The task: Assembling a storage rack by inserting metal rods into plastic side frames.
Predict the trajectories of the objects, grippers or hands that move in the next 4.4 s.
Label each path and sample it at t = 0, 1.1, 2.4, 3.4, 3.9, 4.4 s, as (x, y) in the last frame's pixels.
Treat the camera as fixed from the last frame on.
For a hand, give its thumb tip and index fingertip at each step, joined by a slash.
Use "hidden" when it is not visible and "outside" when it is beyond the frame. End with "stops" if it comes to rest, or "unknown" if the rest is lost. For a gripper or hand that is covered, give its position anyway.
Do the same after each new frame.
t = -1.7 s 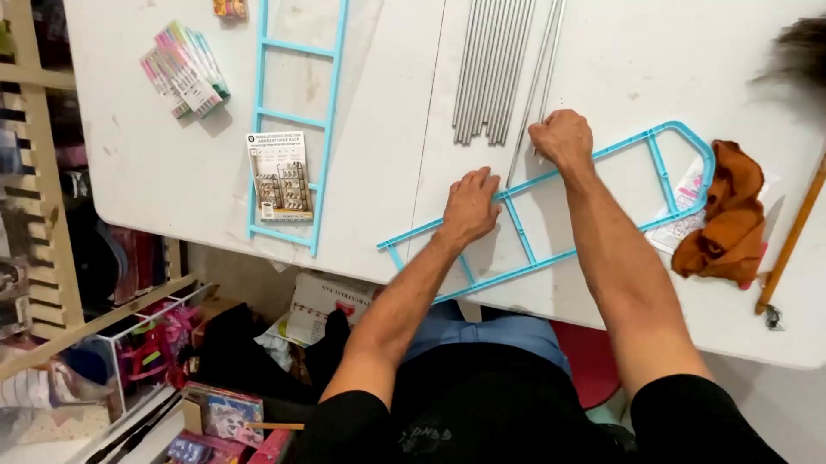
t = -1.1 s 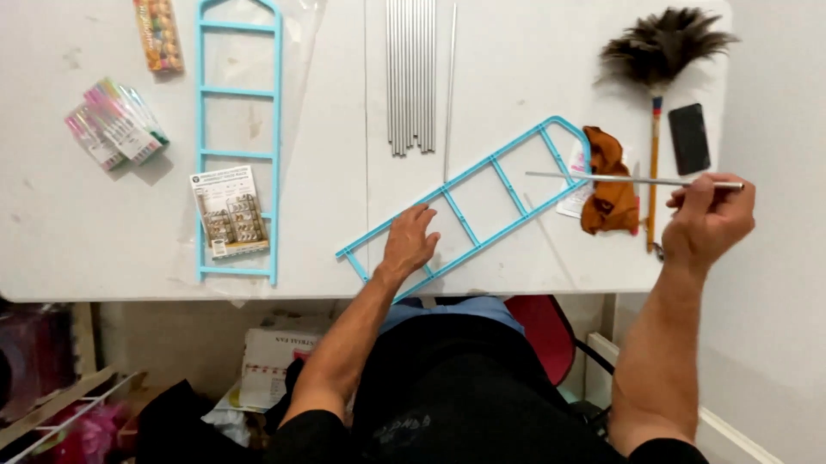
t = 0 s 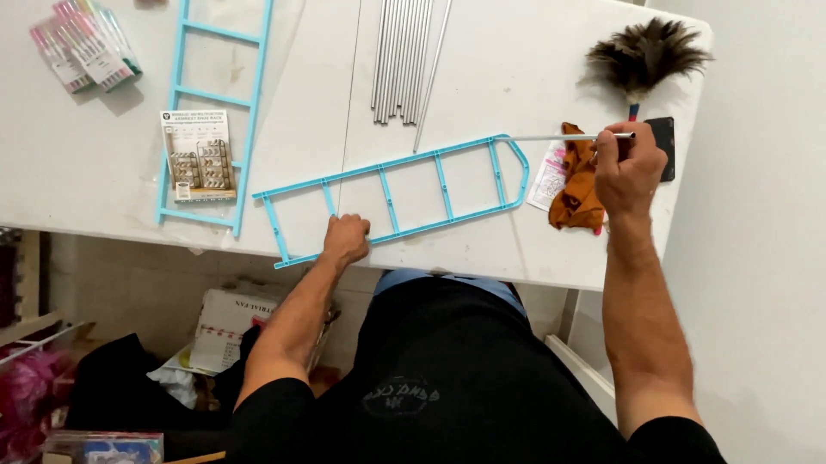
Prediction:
silver metal rod: (565, 137) (555, 139) (554, 113) (526, 111) (526, 123) (516, 112)
left hand: (361, 238)/(364, 237) (399, 215)/(400, 173) (389, 213)/(401, 174) (428, 205)/(408, 176) (558, 286)/(551, 284) (430, 292)/(434, 294)
right hand: (605, 129)/(603, 135) (600, 142)/(603, 150) (560, 92)/(556, 110) (534, 121)/(518, 137) (532, 145)/(519, 143) (524, 132)/(511, 131)

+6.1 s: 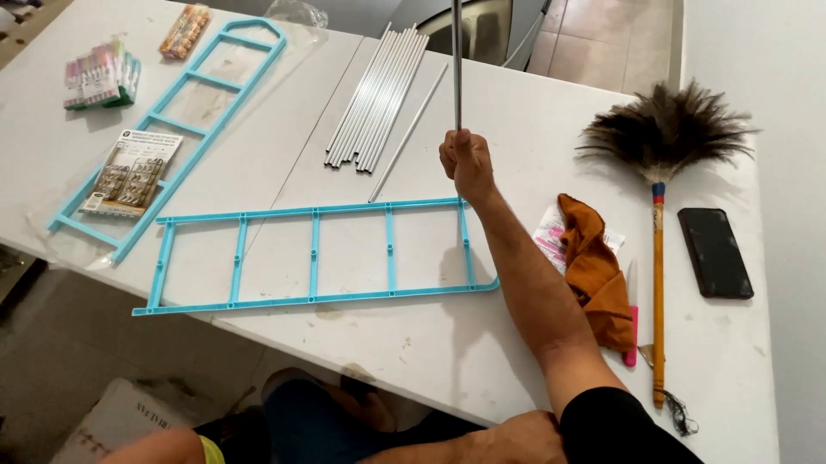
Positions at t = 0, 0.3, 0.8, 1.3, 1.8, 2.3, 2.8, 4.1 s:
silver metal rod: (458, 97) (459, 97) (457, 101) (452, 100) (453, 101) (455, 100) (461, 105) (491, 109)
left hand: outside/(548, 463) outside (567, 463)/(547, 462) (565, 462)/(542, 459) (235, 246)/(202, 252) (291, 246)/(261, 240) (500, 341)/(495, 322) (499, 267)/(474, 222)
right hand: (465, 131)/(461, 163) (466, 135)/(464, 163) (466, 133)/(464, 161) (463, 133)/(463, 161) (465, 126)/(459, 163) (467, 125)/(459, 162) (459, 136)/(456, 167) (453, 174)/(463, 189)

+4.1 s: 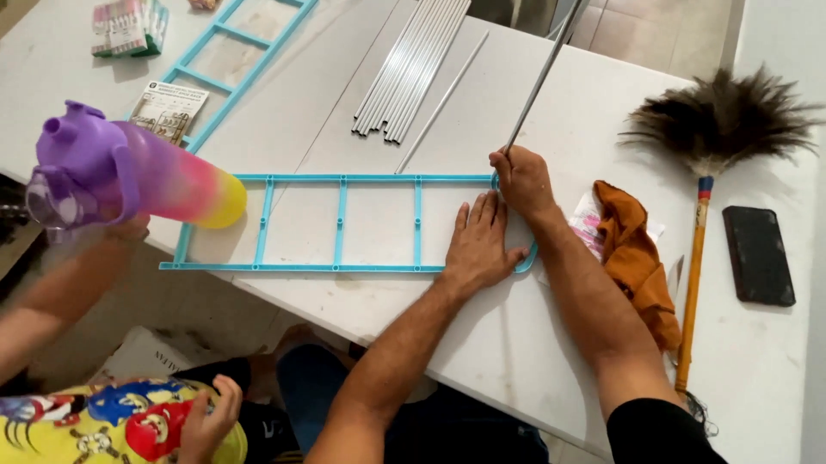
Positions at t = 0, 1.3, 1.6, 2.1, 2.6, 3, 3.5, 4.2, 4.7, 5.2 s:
silver metal rod: (542, 80) (544, 57) (544, 54) (553, 67) stops
purple, pink and yellow water bottle: (142, 178) (142, 178) (142, 178) (142, 178) (142, 178) (220, 78) (366, 238) outside outside (466, 333)
left hand: (526, 251)/(504, 202) (526, 250)/(506, 203) (526, 250)/(507, 203) (523, 249)/(508, 210) (362, 163)/(341, 146) (247, 81)/(163, 58) (394, 278)/(333, 186) outside/(517, 360) outside/(511, 410) (504, 349)/(457, 294)
right hand: (487, 150)/(494, 166) (490, 154)/(493, 168) (490, 154)/(492, 169) (489, 200)/(502, 194) (350, 162)/(352, 138) (226, 108)/(248, 24) (385, 295)/(385, 136) outside/(532, 440) outside/(514, 444) (486, 365)/(528, 246)

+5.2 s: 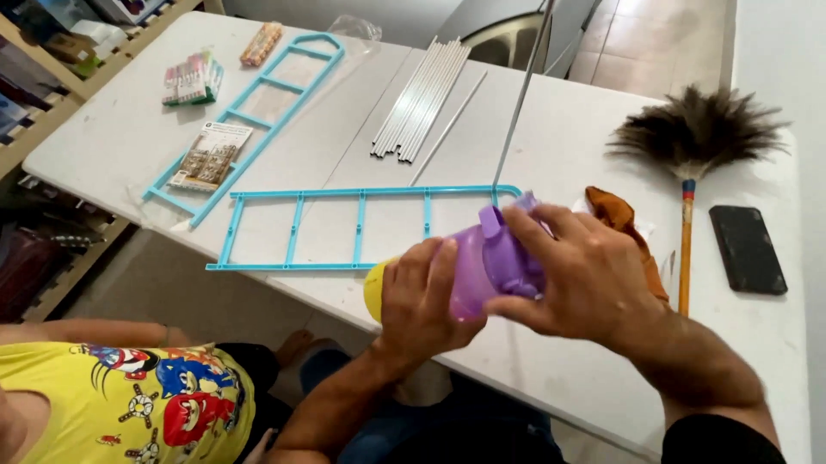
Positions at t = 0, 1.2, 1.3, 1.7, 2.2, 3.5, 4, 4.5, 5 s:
silver metal rod: (524, 88) (524, 88) (524, 88) (524, 88) (518, 102) (525, 94) (526, 94) (526, 108) (535, 93)
purple, pink and yellow water bottle: (458, 273) (280, 135) (256, 117) (254, 120) (260, 124) stops
left hand: (494, 299)/(451, 246) (316, 165)/(255, 117) (295, 140)/(228, 99) (281, 134)/(216, 116) (521, 253)/(511, 218) (517, 246)/(505, 211) (502, 221)/(489, 188) stops
right hand: (479, 311)/(505, 208) (566, 280)/(573, 197) (571, 286)/(575, 210) (555, 277)/(553, 211) (491, 156)/(514, 149) (490, 161)/(498, 170) (484, 173)/(494, 177) stops

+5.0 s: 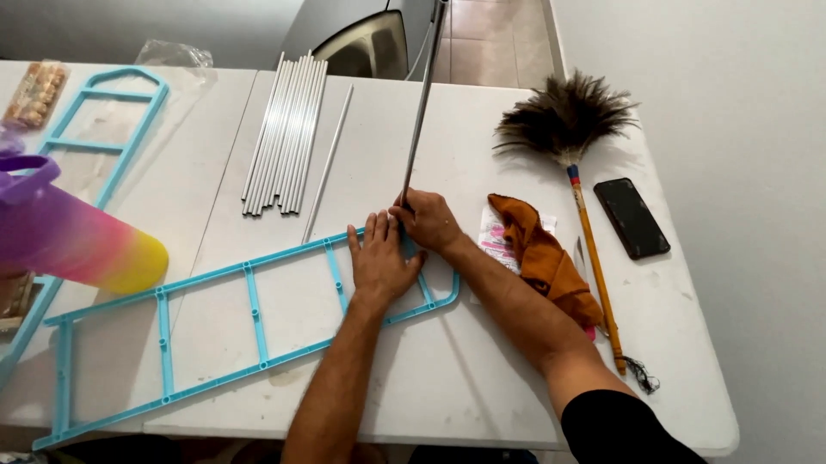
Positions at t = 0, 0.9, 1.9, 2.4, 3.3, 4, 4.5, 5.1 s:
light blue plastic side frame: (265, 311) (267, 315) (269, 319) (267, 319) (270, 316) (274, 313) (272, 311) (228, 328)
silver metal rod: (421, 119) (416, 108) (216, 170) stops
silver metal rod: (329, 162) (330, 128) (427, 142) (448, 173) (446, 157) (453, 158) (469, 155) (427, 191)
left hand: (424, 257)/(395, 220) (320, 195)/(319, 201) (414, 282)/(414, 265) (418, 282)/(416, 266) (421, 268)/(418, 267) (417, 269)/(418, 267) (417, 270)/(419, 264) (379, 297)/(379, 293)
right hand: (389, 209)/(397, 210) (399, 211)/(408, 196) (416, 253)/(418, 248) (415, 258)/(417, 256) (414, 261)/(415, 253) (454, 198)/(437, 231) (464, 196)/(445, 229) (424, 224)/(400, 260)

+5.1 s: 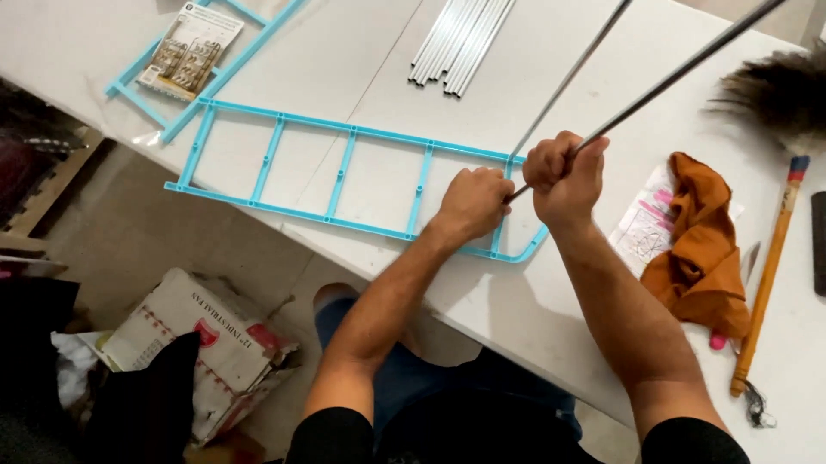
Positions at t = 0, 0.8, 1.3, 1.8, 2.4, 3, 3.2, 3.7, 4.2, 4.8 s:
light blue plastic side frame: (354, 179) (264, 136) (264, 136) (264, 136) (261, 146) (267, 126) (269, 125) (268, 130) (264, 130) (271, 125)
silver metal rod: (639, 103) (405, 61) (405, 61) (405, 61) (405, 61) (405, 61) (405, 61) (422, 78) (405, 68) (419, 71)
left hand: (504, 205)/(506, 201) (342, 406)/(340, 413) unknown
right hand: (613, 140)/(560, 171) (419, 122)/(426, 97) (446, 91)/(451, 75) (462, 91)/(465, 82) (428, 187)/(439, 169) (421, 191)/(427, 191) (425, 191)/(431, 188) (420, 193)/(429, 180) (421, 117)/(391, 145) (427, 126)/(409, 159)

